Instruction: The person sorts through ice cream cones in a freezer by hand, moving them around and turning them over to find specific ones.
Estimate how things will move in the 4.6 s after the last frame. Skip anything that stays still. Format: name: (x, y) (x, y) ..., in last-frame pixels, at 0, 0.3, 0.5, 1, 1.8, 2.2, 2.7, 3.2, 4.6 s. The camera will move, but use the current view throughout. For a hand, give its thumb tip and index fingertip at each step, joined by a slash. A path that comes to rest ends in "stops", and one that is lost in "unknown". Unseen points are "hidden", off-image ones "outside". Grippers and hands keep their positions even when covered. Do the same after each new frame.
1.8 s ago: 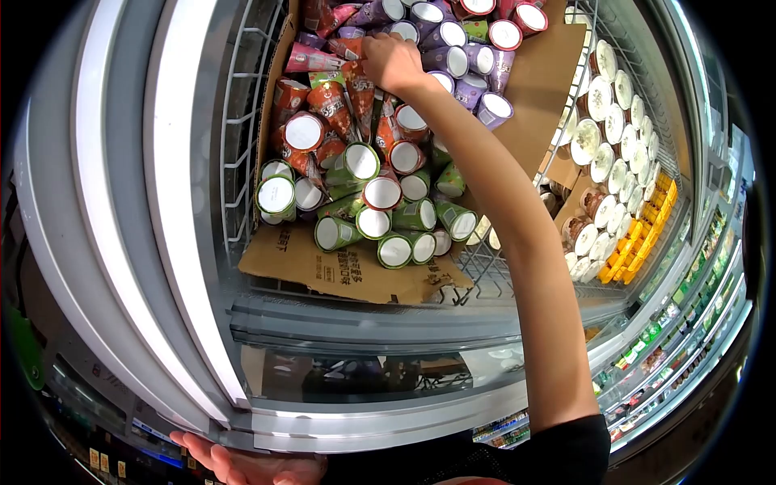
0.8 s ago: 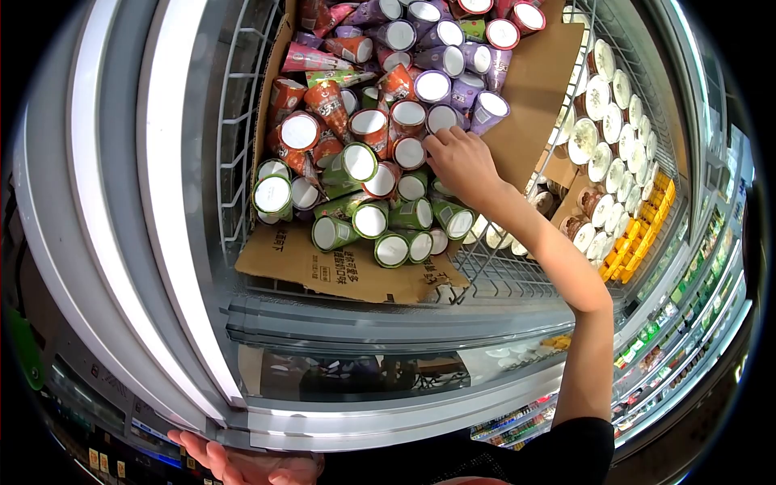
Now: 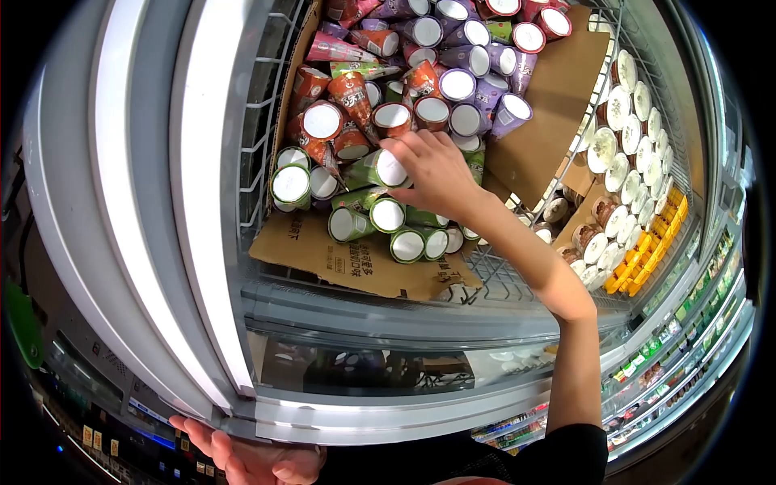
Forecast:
green ice cream cone: (381, 170) (391, 209) (335, 230) (303, 225) (312, 221) stops
purple ice cream cone: (323, 182) (323, 182) (323, 182) (323, 182) (322, 172) (375, 199) (491, 27) (459, 35) (459, 35)
right hand: (401, 188)/(390, 146) (412, 237)/(400, 177) (361, 243)/(332, 202) (344, 241)/(320, 215) (330, 186)/(328, 167) (392, 219)/(385, 171) (495, 39)/(516, 11) (394, 124)/(395, 106) (440, 176)/(436, 171)

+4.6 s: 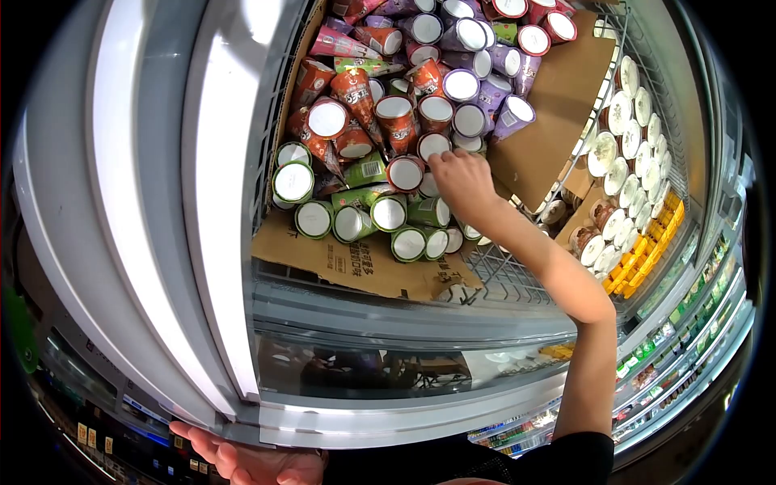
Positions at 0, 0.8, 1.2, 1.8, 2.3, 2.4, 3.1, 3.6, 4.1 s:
green ice cream cone: hidden (482, 170) (498, 141) (507, 140) (507, 140) (507, 140) (507, 140) (519, 129) (521, 126)
purple ice cream cone: hidden (460, 181) (460, 181) (460, 181) (460, 181) (460, 182) (463, 188) (489, 159) (491, 156)
left hand: (274, 469)/(203, 449) (274, 475)/(208, 451) (271, 474)/(205, 450) (271, 478)/(207, 454) (259, 473)/(203, 455) (270, 477)/(210, 461) (255, 471)/(196, 454) stops
right hand: (443, 176)/(439, 171) (497, 167)/(491, 157) (521, 149)/(507, 126) (479, 188)/(477, 188) (478, 213)/(476, 211) (478, 203)/(476, 200) (475, 189)/(472, 178) (499, 154)/(491, 142) (501, 147)/(492, 140)

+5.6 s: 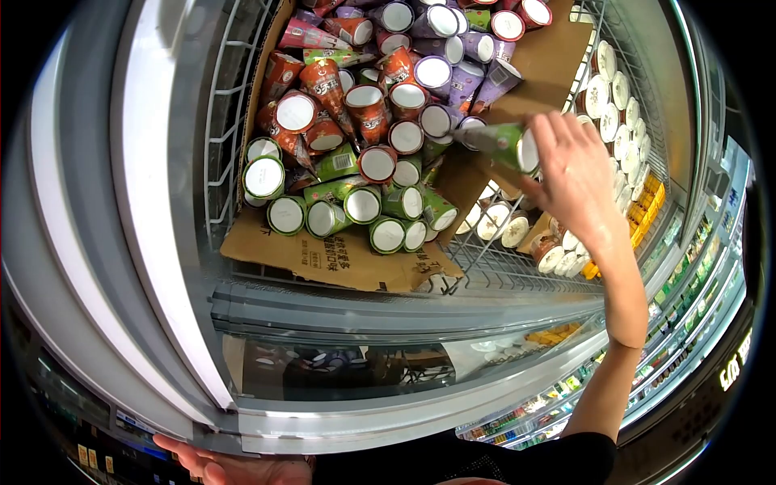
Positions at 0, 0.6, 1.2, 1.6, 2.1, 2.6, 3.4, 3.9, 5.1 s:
red ice cream cone: (366, 109) (366, 109) (366, 109) (366, 109) (366, 109) (370, 121) (378, 178) (372, 181) (358, 166)
green ice cream cone: (506, 144) (441, 171) stops
purple ice cream cone: (436, 120) (436, 120) (437, 118) (473, 93) (466, 95) (460, 97) stops
red ice cream cone: (324, 84) (324, 84) (324, 84) (324, 84) (324, 84) (324, 84) (324, 84) (324, 84) (355, 145)
left hand: (236, 483)/(178, 465) outside/(179, 469) (236, 481)/(178, 463) (232, 480)/(176, 459) (235, 481)/(180, 462) (236, 482)/(181, 462) (236, 482)/(181, 459) (241, 480)/(185, 457) outside/(191, 468)
right hand: (532, 170)/(532, 126) (443, 195)/(452, 176) (443, 125)/(437, 115) (475, 102)/(491, 82) (408, 106)/(418, 78) (352, 116)/(363, 78) (391, 180)/(387, 161) (387, 188)/(374, 166) (345, 131)/(359, 116)

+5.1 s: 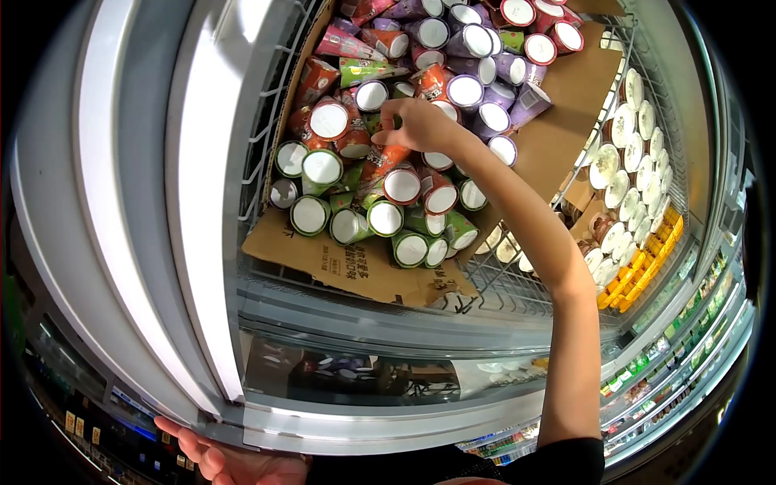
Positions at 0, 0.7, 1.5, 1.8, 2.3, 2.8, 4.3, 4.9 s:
red ice cream cone: (384, 158) (379, 155) (354, 158) (406, 101) (407, 145) (396, 143) (409, 132) (409, 132)
right hand: (376, 143)/(390, 129) (395, 159)/(405, 148) (350, 170)/(370, 141) (415, 121)/(429, 79) (415, 163)/(414, 126) (387, 157)/(388, 126) (360, 78)/(350, 66) (400, 88)/(400, 67)

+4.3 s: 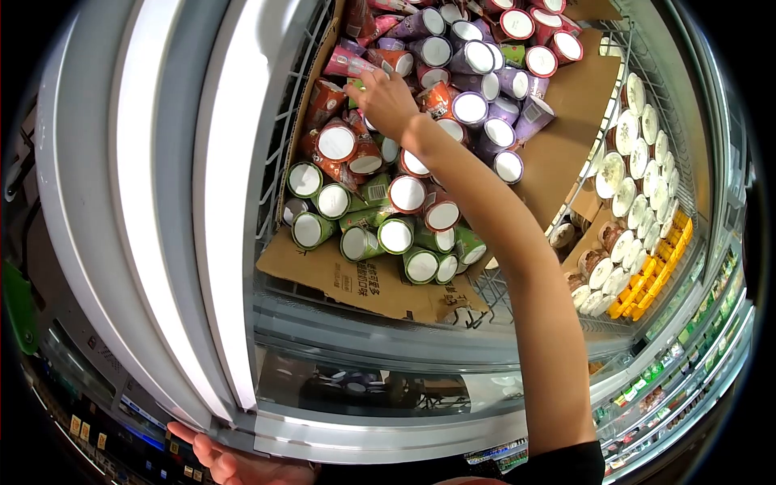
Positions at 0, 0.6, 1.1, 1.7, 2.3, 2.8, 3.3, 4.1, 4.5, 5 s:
green ice cream cone: (359, 87) (384, 84) (373, 91) (526, 242) (490, 232) stops
green ice cream cone: (408, 117) (408, 117) (408, 117) (408, 117) (408, 117) (417, 119) (425, 121) (425, 125) (499, 124) (504, 204)
right hand: (368, 100)/(357, 88) (407, 109)/(405, 87) (388, 89)/(378, 73) (536, 270)/(545, 232) (507, 238)/(501, 216) (417, 108)/(414, 96) (427, 129)/(417, 103) (443, 136)/(431, 109) (526, 149)/(523, 104) (520, 217)/(516, 205)

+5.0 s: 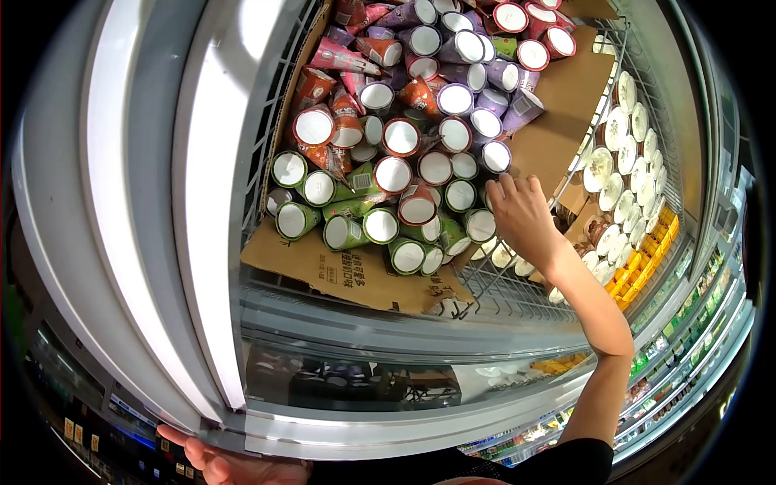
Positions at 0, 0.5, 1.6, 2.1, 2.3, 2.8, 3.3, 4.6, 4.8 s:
red ice cream cone: hidden hidden (499, 87) (502, 102) (506, 120) (458, 92) (419, 126) (423, 130) (423, 130)
left hand: outside/(210, 482) outside/(197, 455) outside outside/(192, 467) outside/(193, 456) unknown
right hand: (508, 209)/(504, 197) (444, 143)/(437, 132) (515, 125)/(524, 107) (482, 86)/(503, 73) (490, 94)/(510, 81) (462, 111)/(477, 77) (422, 134)/(424, 108) (379, 129)/(380, 117) (377, 137)/(381, 117)

